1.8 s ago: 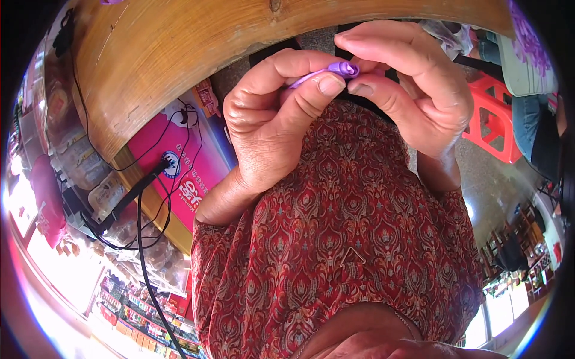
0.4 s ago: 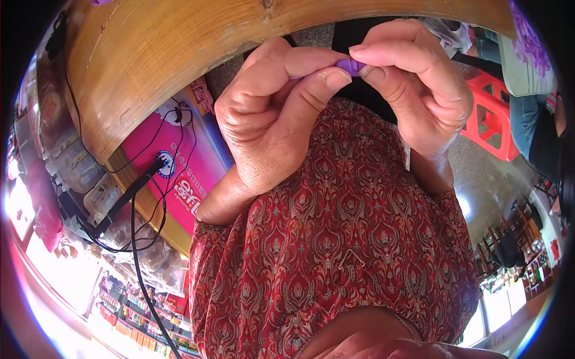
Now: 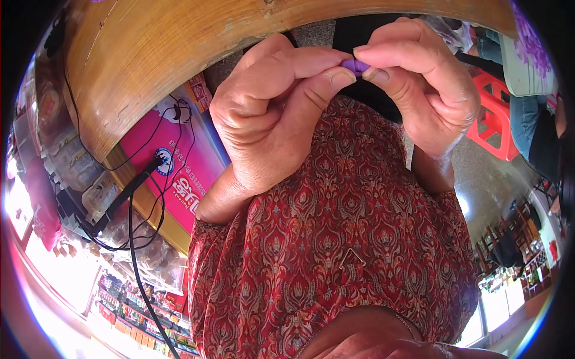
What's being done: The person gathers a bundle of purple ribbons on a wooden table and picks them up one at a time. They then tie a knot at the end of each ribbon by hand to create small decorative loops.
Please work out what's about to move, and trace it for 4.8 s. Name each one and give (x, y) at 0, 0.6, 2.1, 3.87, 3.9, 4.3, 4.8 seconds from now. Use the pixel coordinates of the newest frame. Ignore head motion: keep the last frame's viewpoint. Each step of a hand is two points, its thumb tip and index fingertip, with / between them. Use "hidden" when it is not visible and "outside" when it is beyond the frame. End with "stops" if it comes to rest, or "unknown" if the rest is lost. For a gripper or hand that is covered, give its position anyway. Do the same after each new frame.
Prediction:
purple ribbon: (354, 66) (362, 66) (379, 133) (380, 85) (382, 85) (422, 54) hidden
left hand: (334, 75)/(340, 59) (339, 75)/(348, 61) (373, 148)/(374, 124) (371, 98)/(365, 80) (372, 99)/(366, 79) (382, 61)/(388, 43) outside
right hand: (366, 70)/(364, 49) (370, 72)/(373, 51) (380, 146)/(388, 116) (427, 80)/(392, 120) (427, 82)/(394, 116) (501, 65)/(470, 81) unknown

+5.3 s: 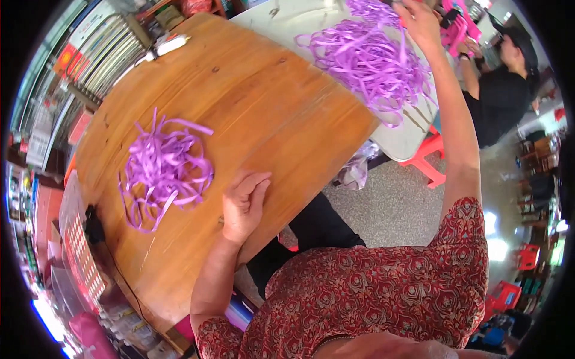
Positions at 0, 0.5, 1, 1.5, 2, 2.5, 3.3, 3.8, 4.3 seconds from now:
purple ribbon: hidden hidden (215, 155) (220, 161) (205, 120) (287, 90) (262, 159) (252, 153) (208, 145)
left hand: (265, 180)/(268, 175) (300, 204)/(292, 200) (311, 216)/(298, 209) (310, 214)/(294, 211) (302, 209)/(286, 208) (277, 186)/(276, 182) (255, 165)/(250, 153) (242, 160)/(242, 153) (198, 151)/(199, 146)
right hand: (402, 4)/(403, 2) (199, 124)/(195, 120) (205, 144)/(201, 138) (218, 149)/(218, 141) (224, 98)/(214, 103) (260, 60)/(251, 51) (245, 146)/(232, 143) (270, 147)/(262, 144) (307, 115)/(301, 112)

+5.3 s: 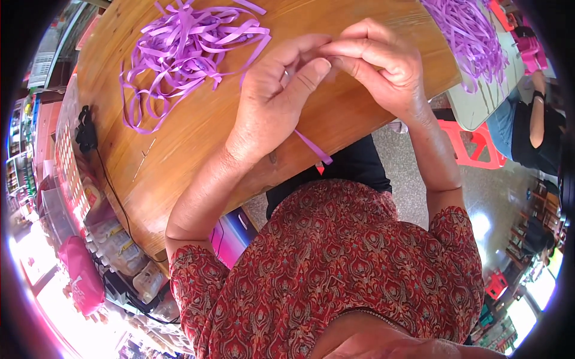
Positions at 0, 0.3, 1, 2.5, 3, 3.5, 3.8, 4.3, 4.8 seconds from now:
purple ribbon: (289, 79) (300, 74) (317, 70) (302, 59) (308, 63) (313, 71) (303, 58) (310, 55) (317, 63)
left hand: (317, 61)/(318, 42) (318, 69)/(321, 58) (309, 71)/(310, 69) (310, 67)/(308, 55) (304, 67)/(308, 61) (311, 71)/(312, 70) (305, 63)/(304, 61) (306, 65)/(306, 58) (310, 69)/(312, 56)
right hand: (339, 62)/(330, 49) (339, 71)/(328, 60) (342, 77)/(331, 55) (321, 65)/(311, 49) (322, 75)/(310, 52) (340, 65)/(326, 50) (321, 65)/(324, 47) (328, 60)/(320, 54) (336, 60)/(328, 57)

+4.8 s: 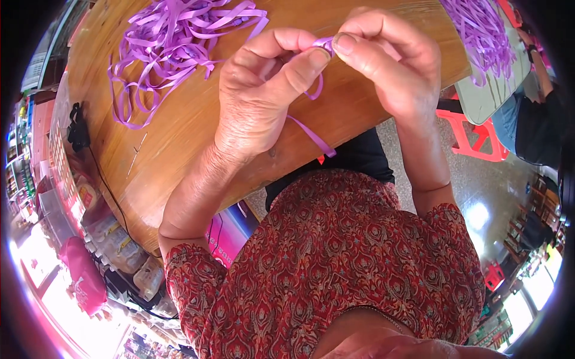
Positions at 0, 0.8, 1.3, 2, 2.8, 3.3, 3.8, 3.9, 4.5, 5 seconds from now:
purple ribbon: (322, 47) (321, 46) (325, 52) (318, 93) (315, 86) (315, 89) (306, 103) (304, 105) (311, 88) (310, 82)
left hand: (314, 54)/(316, 39) (304, 49)/(312, 36) (324, 61)/(326, 46) (323, 60)/(328, 58) (310, 54)/(314, 59) (313, 58)/(317, 61) (328, 75)/(326, 77) (325, 74)/(324, 76) (315, 61)/(315, 56) (308, 56)/(307, 52)
right hand: (344, 45)/(335, 41) (347, 53)/(344, 32) (342, 49)/(339, 42) (345, 77)/(365, 34) (366, 73)/(367, 41) (348, 78)/(343, 46) (359, 92)/(363, 80) (367, 90)/(368, 79) (397, 70)/(399, 41) (368, 62)/(364, 35)

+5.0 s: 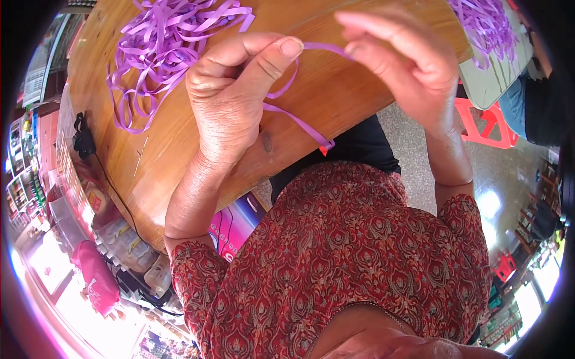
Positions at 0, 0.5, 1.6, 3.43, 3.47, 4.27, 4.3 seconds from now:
purple ribbon: (296, 74) (293, 73) (305, 84) (305, 86) (305, 85) (300, 92) (301, 91)
left hand: (291, 48)/(290, 43) (295, 46)/(294, 42) (304, 47)/(303, 35) (287, 41)/(286, 34) (286, 41)/(286, 35) (277, 39)/(294, 32) (278, 39)/(294, 31)
right hand: (355, 48)/(347, 19) (342, 61)/(336, 46) (320, 55)/(307, 30) (323, 40)/(322, 24) (321, 37)/(321, 24) (319, 31)/(311, 35) (318, 32)/(310, 35)

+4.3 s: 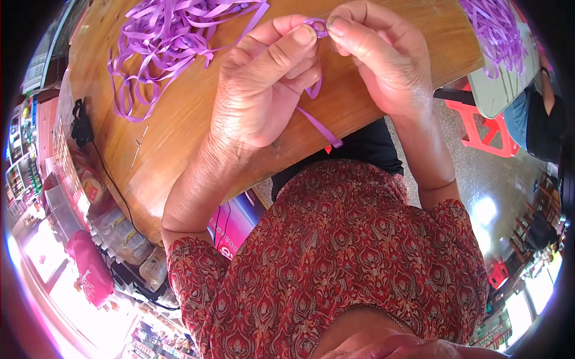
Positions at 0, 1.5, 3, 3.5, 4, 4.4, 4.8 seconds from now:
purple ribbon: (317, 86) (316, 91) (313, 85) (316, 87) (250, 75) (215, 63) (258, 24)
left hand: (297, 30)/(315, 24) (317, 42)/(322, 31) (311, 41)/(312, 41) (314, 42)/(314, 42) (150, 6)/outside unknown
right hand: (339, 27)/(330, 29) (366, 46)/(371, 41) (368, 72)/(376, 48) (351, 48)/(352, 34) (294, 90)/(291, 35) (338, 86)/(321, 77) (404, 27)/(390, 18)

